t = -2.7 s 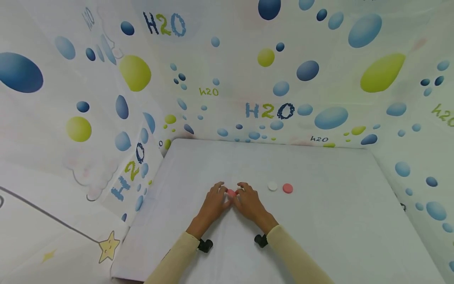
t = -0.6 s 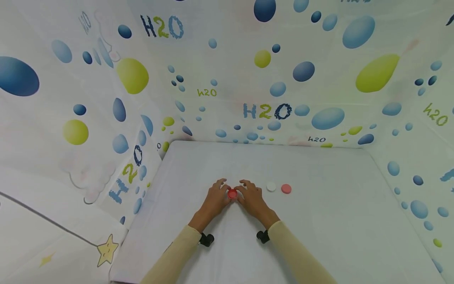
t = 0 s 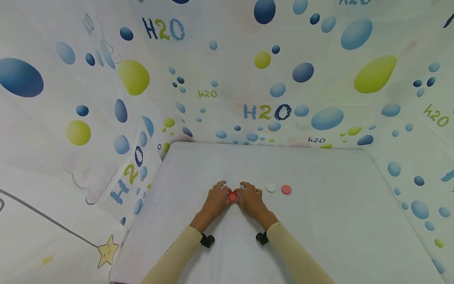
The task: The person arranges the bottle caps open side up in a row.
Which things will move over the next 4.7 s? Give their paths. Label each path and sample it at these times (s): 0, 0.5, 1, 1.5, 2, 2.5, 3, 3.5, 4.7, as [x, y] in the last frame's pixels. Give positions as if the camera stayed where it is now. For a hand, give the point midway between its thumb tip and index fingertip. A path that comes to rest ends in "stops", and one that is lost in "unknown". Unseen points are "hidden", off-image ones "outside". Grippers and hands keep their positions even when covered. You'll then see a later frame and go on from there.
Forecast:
left hand: [226, 197] [226, 198] [229, 197] [238, 199] stops
right hand: [229, 195] [230, 196] [233, 192] [242, 193] [244, 199] stops

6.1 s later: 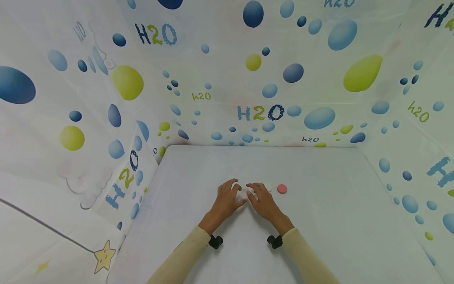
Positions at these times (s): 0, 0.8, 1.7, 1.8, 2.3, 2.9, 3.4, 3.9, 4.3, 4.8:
left hand: [238, 196] [237, 196] [238, 198] [238, 198] [238, 198] [238, 198] [244, 196] [254, 190] [258, 188] [259, 189]
right hand: [241, 190] [241, 195] [242, 198] [242, 197] [242, 198] [241, 198] [248, 192] [260, 189] stops

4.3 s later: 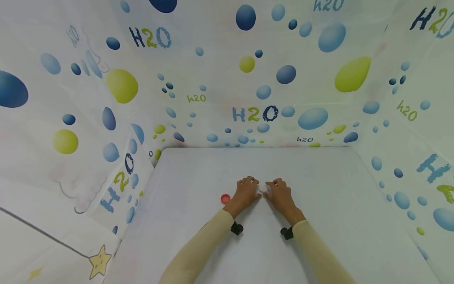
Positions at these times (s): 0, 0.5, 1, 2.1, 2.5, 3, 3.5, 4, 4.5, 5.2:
white bottle cap: [262, 188] [263, 188] [263, 188] [261, 187] [259, 186] [257, 188] [258, 190] [258, 193] [259, 196] [259, 199]
left hand: [254, 189] [255, 189] [255, 189] [254, 188] [254, 186] [255, 188] [253, 190] [252, 194] [252, 196] [254, 198]
right hand: [260, 189] [260, 189] [260, 189] [258, 189] [256, 188] [258, 187] [256, 185] [254, 191] [255, 196] [256, 199]

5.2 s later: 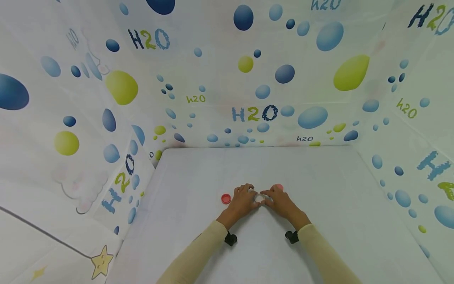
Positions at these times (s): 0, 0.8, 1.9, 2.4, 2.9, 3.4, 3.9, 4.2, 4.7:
left hand: [254, 198] [254, 199] [265, 187] [269, 187] stops
right hand: [257, 198] [256, 199] [275, 185] [277, 188] stops

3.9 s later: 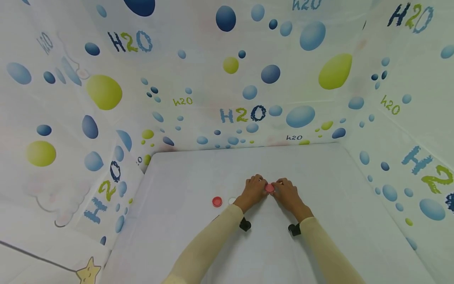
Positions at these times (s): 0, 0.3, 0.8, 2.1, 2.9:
red bottle cap: [270, 189] [270, 189] [269, 190] [267, 198] [268, 199]
left hand: [262, 188] [262, 189] [261, 190] [261, 199] [263, 199]

